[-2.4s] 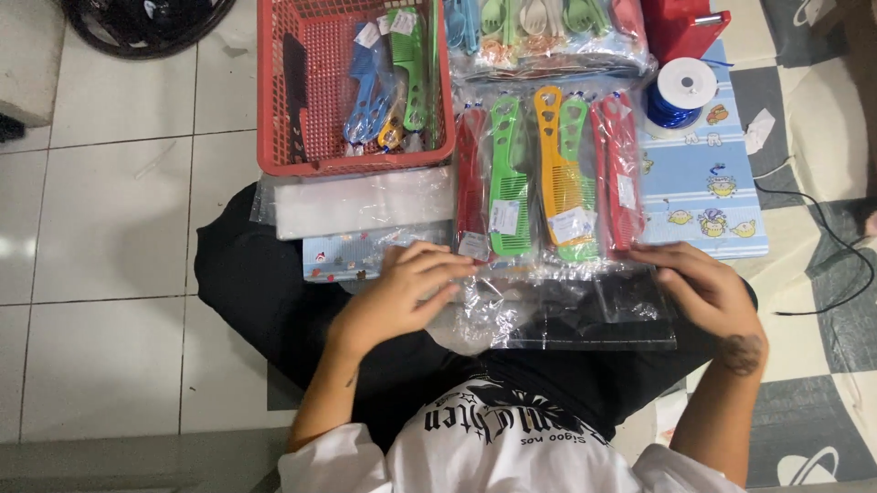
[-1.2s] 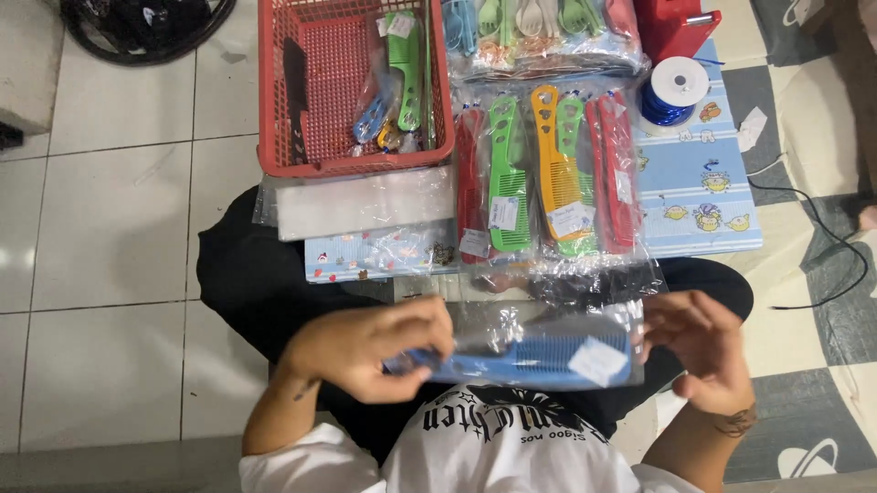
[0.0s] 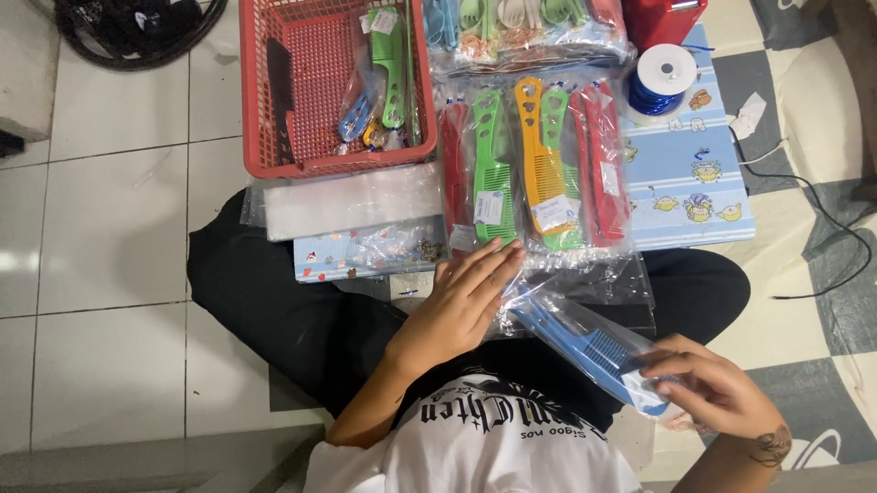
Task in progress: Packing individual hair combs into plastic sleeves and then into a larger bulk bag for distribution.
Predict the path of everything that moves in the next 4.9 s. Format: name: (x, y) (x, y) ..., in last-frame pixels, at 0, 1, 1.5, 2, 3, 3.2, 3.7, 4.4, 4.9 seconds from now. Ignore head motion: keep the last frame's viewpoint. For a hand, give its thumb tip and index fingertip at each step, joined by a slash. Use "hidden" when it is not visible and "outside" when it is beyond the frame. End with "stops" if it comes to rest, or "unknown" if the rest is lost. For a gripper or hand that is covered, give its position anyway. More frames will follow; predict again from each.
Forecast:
blue comb in plastic sleeve: (586, 351) (468, 244) (465, 238) (465, 230) (462, 192) (459, 192) (461, 190) stops
left hand: (502, 299)/(519, 250) (511, 301)/(534, 257) (508, 303)/(534, 258) (509, 304)/(536, 261) (515, 306)/(539, 266) (517, 307)/(540, 266) (520, 309)/(544, 267) (514, 319)/(538, 279) (401, 136)/(385, 68)
right hand: (663, 390)/(648, 377) (507, 354)/(509, 314) (512, 337)/(494, 331) (513, 359)/(496, 341) (498, 346)/(494, 322) (495, 341)/(488, 321) (493, 329)/(487, 316) (497, 343)/(492, 339) (511, 367)/(492, 359)

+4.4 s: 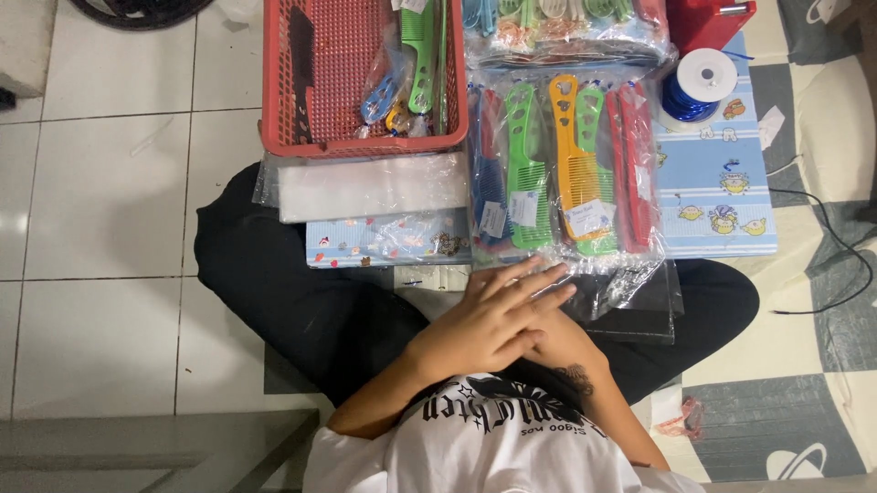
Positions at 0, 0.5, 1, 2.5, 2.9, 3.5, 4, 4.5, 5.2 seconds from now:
green comb with heart holes in sleeve: (419, 48) (419, 48) (417, 35) (614, 377) (641, 341) (582, 260) (555, 194) (557, 187) (553, 158)
left hand: (536, 322)/(568, 284) (424, 123)/(413, 49) (370, 96)/(383, 90) (534, 301)/(585, 265) (561, 305)/(595, 266) (567, 305)/(602, 271) (561, 310)/(603, 275) (568, 307)/(608, 275) (569, 331)/(603, 306)
right hand: (508, 343)/(503, 338) (531, 371)/(511, 362) (538, 364)/(519, 353) (689, 400)/(674, 386) (681, 387)/(674, 380) (615, 352)/(598, 325) (579, 304)/(563, 298) (552, 317)/(557, 289) (575, 318)/(580, 273)

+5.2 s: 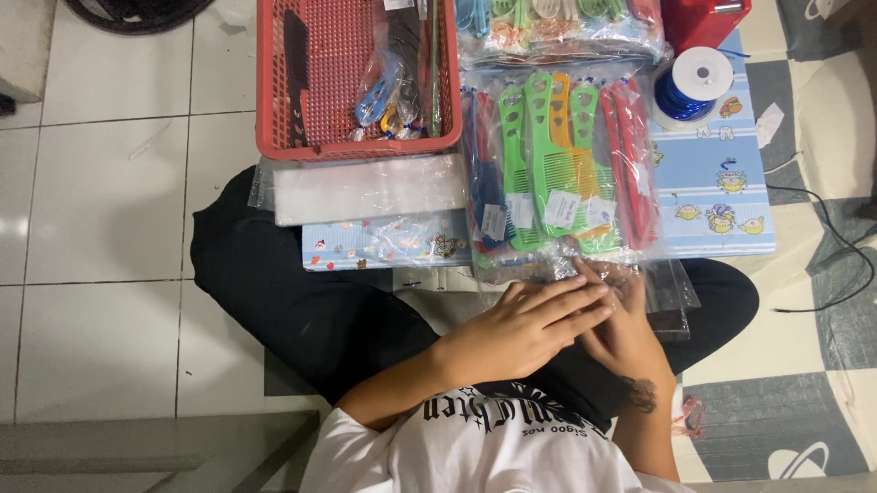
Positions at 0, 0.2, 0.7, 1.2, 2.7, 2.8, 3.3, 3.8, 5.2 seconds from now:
black comb in plastic sleeve: (407, 55) (407, 55) (412, 47) (338, 21) (674, 379) (681, 367) (662, 305) (605, 236) (595, 164)
left hand: (569, 334)/(602, 309) (523, 290)/(559, 258) (417, 115)/(407, 41) (330, 82)/(321, 53) (583, 314)/(635, 276) (591, 294)/(641, 266) (615, 307)/(645, 267) (613, 310)/(647, 271) (610, 311)/(634, 277)
right hand: (575, 320)/(579, 276) (655, 352)/(658, 330) (692, 367)/(679, 360) (669, 361)/(660, 352) (743, 388)/(726, 374) (749, 379)/(734, 365) (714, 345)/(712, 331) (630, 351)/(641, 327) (642, 269)/(653, 258)

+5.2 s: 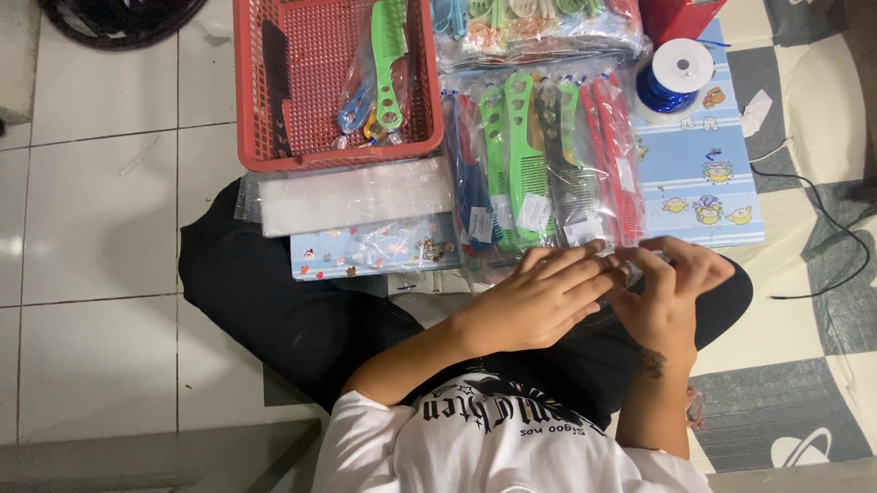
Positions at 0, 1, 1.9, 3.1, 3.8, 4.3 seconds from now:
green comb with round holes in sleeve: (388, 60) (388, 60) (358, 60) (675, 329) (650, 346) (659, 339)
left hand: (592, 309)/(614, 273) (517, 346)/(565, 324) (341, 98)/(363, 66) (540, 304)/(565, 245) (557, 280)/(592, 249) (556, 268)/(593, 249)
right hand: (624, 264)/(633, 254) (680, 295)/(714, 277) (706, 307)/(716, 303) (779, 368)/(759, 371) (732, 376)/(718, 332) (741, 407)/(744, 391)

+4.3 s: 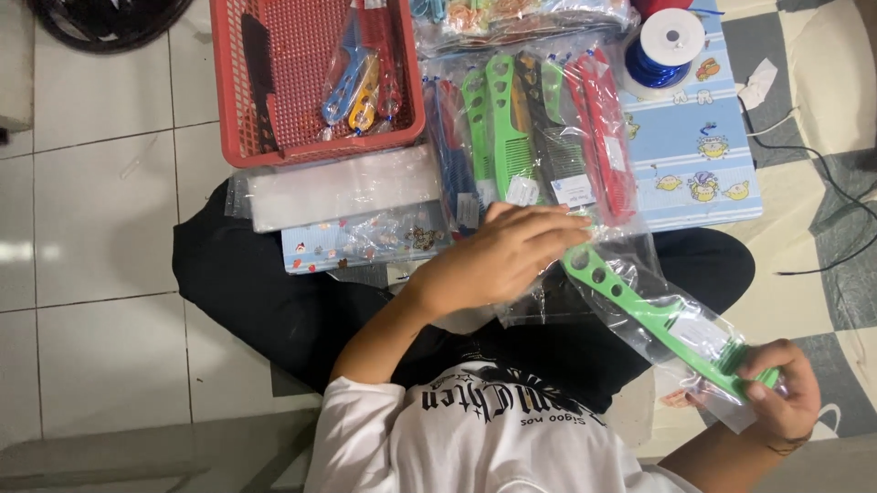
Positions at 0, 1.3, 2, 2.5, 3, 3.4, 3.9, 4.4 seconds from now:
green comb with round holes in sleeve: (663, 322) (670, 348) (672, 339) (633, 234) (591, 215) (587, 206) (582, 171) (587, 167)
large clear bulk bag of combs: (545, 185) (558, 177) (564, 179) (561, 185) (556, 185) stops
left hand: (549, 254)/(586, 232) (599, 223)/(612, 196) (618, 247)/(640, 242) (607, 267)/(634, 255) (603, 268)/(626, 257) (605, 273)/(626, 263) (611, 278)/(630, 264) (608, 272)/(627, 257)
right hand: (749, 387)/(752, 372) (735, 468)/(721, 449) (743, 462)/(717, 428) (666, 340)/(680, 304) (618, 313)/(623, 286) (612, 305)/(622, 276) (624, 274)/(667, 241) (620, 259)/(654, 266)

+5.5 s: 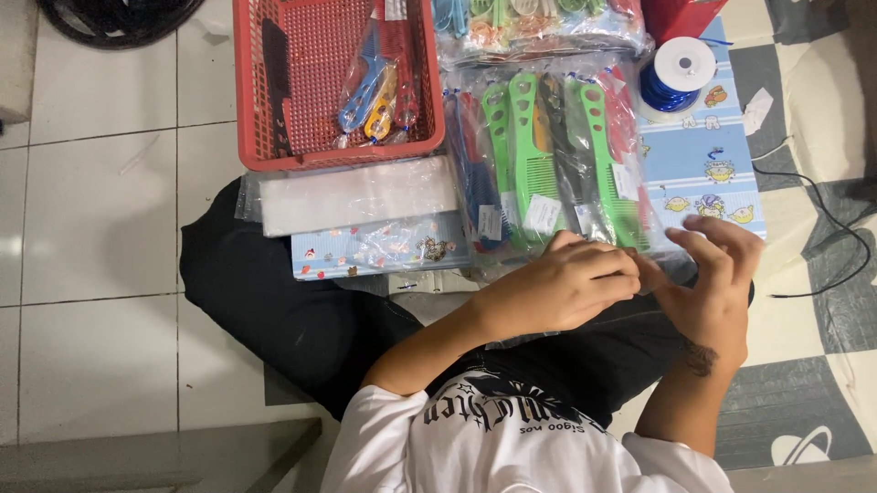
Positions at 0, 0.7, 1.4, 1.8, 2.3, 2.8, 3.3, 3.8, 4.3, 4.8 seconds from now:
green comb with round holes in sleeve: (608, 170) (611, 149) stops
red comb in plastic sleeve: (403, 62) (403, 62) (403, 62) (403, 62) (400, 42) (367, 63) (556, 313) (797, 346) (729, 357) (694, 365)
blue comb in plastic sleeve: (367, 85) (367, 85) (367, 85) (383, 96) (389, 97) (341, 79) (525, 305) (477, 264) (463, 233) (500, 245)
left hand: (618, 298)/(635, 293) (527, 292)/(590, 281) (377, 88)/(362, 47) (418, 79)/(378, 12) (402, 84)/outside (396, 113)/outside (533, 377)/(514, 289) (479, 320)/(455, 256) (503, 315)/(495, 257) (500, 291)/(512, 251)
right hand: (637, 257)/(673, 239) (678, 291)/(682, 280) (710, 325)/(724, 320) (690, 323)/(697, 310) (682, 321)/(686, 307) (680, 323)/(684, 308) (504, 392)/(502, 368) (672, 345)/(675, 315) (862, 382)/(837, 367) (807, 327)/(791, 299)

